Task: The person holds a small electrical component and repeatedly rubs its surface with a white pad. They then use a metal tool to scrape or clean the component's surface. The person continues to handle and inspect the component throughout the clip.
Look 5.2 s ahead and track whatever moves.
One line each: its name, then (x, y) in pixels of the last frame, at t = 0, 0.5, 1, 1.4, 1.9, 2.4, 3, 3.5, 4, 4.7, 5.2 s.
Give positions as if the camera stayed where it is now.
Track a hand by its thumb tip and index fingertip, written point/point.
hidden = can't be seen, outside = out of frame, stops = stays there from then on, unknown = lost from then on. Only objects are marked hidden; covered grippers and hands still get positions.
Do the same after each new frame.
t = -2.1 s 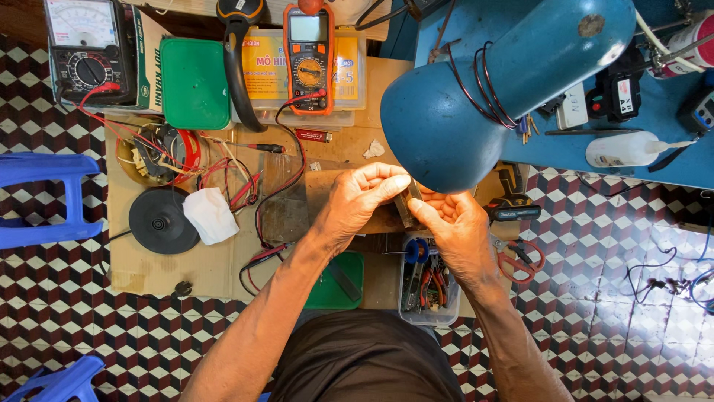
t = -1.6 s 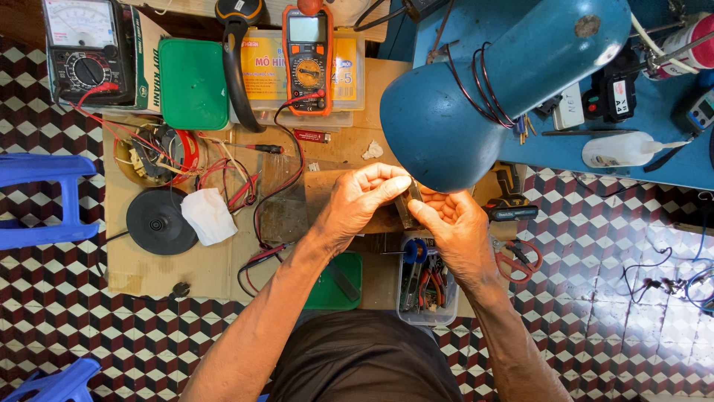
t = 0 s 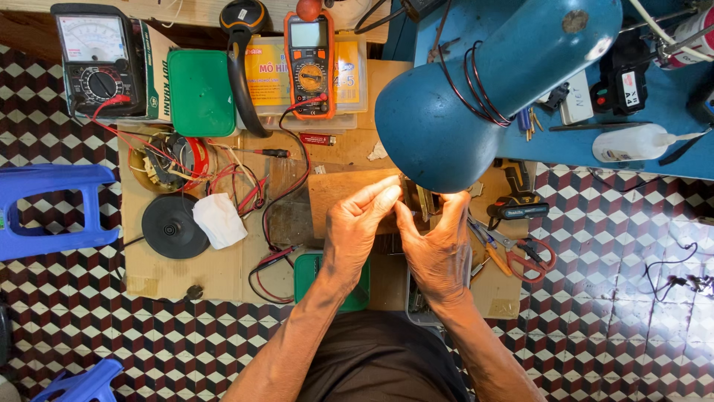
left hand: (393, 195)/(399, 178) (389, 190)/(397, 179) (390, 190)/(397, 179) (390, 183)/(396, 175) (385, 180)/(397, 175) (384, 182)/(397, 175) (381, 183)/(395, 178) (383, 188)/(396, 177) (391, 185)/(408, 173) (391, 184)/(401, 166) (393, 182)/(400, 162)
right hand: (396, 205)/(435, 186) (394, 208)/(426, 186) (392, 208)/(423, 188) (391, 223)/(414, 193) (400, 216)/(416, 191) (401, 217)/(418, 194) (399, 219)/(416, 195) (416, 215)/(419, 189) (441, 206)/(413, 187) (418, 214)/(404, 201) (410, 212)/(406, 199)

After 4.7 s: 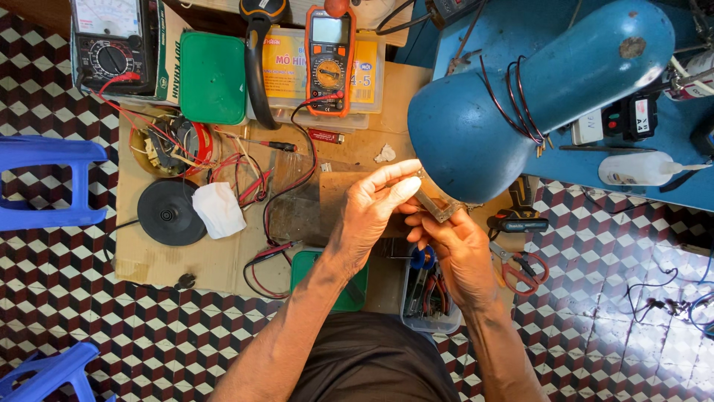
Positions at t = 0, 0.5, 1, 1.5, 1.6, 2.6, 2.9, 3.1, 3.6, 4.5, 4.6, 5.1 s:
small dark transformer bobbin: (435, 199) (436, 200) (437, 200) (436, 202) (436, 202) (442, 208) (442, 208) (440, 207) (425, 207) (426, 206) (422, 209) (418, 210)
left hand: (411, 185)/(420, 168) (413, 184)/(419, 164) (413, 184)/(418, 166) (414, 186)/(416, 164) (413, 186)/(417, 167) (416, 196)/(427, 186) (416, 196)/(424, 187) (413, 198)/(423, 190) (406, 191)/(414, 185) (411, 215)/(401, 183) (408, 213)/(402, 181) (406, 215)/(407, 179)
right hand: (433, 218)/(419, 203) (424, 214)/(421, 201) (426, 215)/(421, 204) (444, 224)/(470, 193) (436, 227)/(465, 193) (423, 220)/(439, 187) (423, 221)/(438, 189) (421, 220)/(436, 185) (450, 207)/(429, 192) (416, 228)/(448, 201) (412, 228)/(445, 202) (407, 235)/(441, 201)

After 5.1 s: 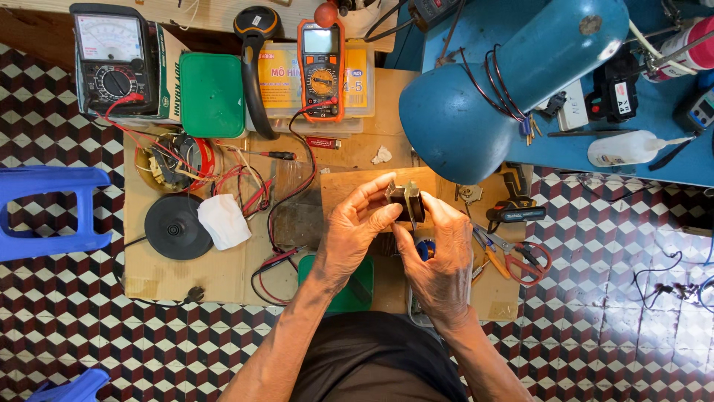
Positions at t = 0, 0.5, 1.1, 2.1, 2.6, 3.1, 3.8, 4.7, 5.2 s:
small dark transformer bobbin: (406, 203) (402, 207) (401, 223) (387, 248) (399, 222) (391, 211) (402, 201) (386, 200) (387, 199)
left hand: (395, 209)/(394, 176) (392, 216)/(391, 183) (390, 227)/(385, 197) (375, 230)/(396, 215) (386, 232)/(379, 205) (400, 224)/(390, 190) (408, 215)/(397, 183) (385, 193)/(377, 177) (384, 192)/(377, 176)
right hand: (397, 228)/(425, 192) (482, 260)/(516, 232) (598, 305)/(618, 279) (417, 259)/(400, 231) (394, 245)/(411, 218) (405, 236)/(410, 210) (427, 214)/(426, 218) (407, 216)/(409, 220) (407, 220)/(408, 222)

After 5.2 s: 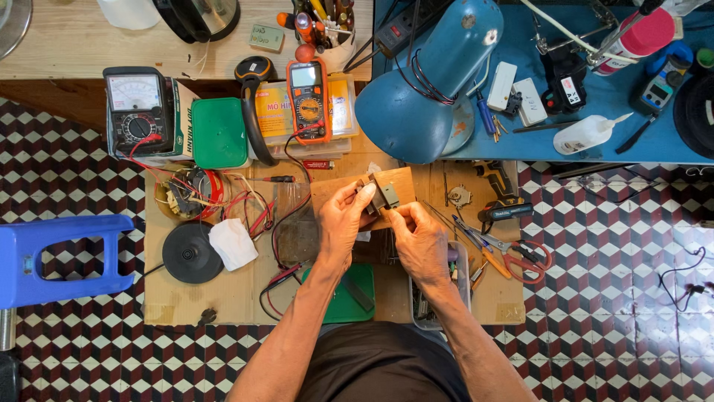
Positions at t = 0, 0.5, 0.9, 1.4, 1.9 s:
small dark transformer bobbin: (374, 198) (381, 195) (380, 197) (390, 198) (389, 199)
left hand: (369, 190)/(365, 182) (390, 203)/(375, 185) (389, 206)/(378, 186) (393, 211)/(389, 188) (391, 211)/(387, 188)
right hand: (391, 213)/(394, 217) (395, 216)/(399, 217) (410, 214)/(421, 197) (405, 196)/(409, 191) (405, 194)/(409, 193)

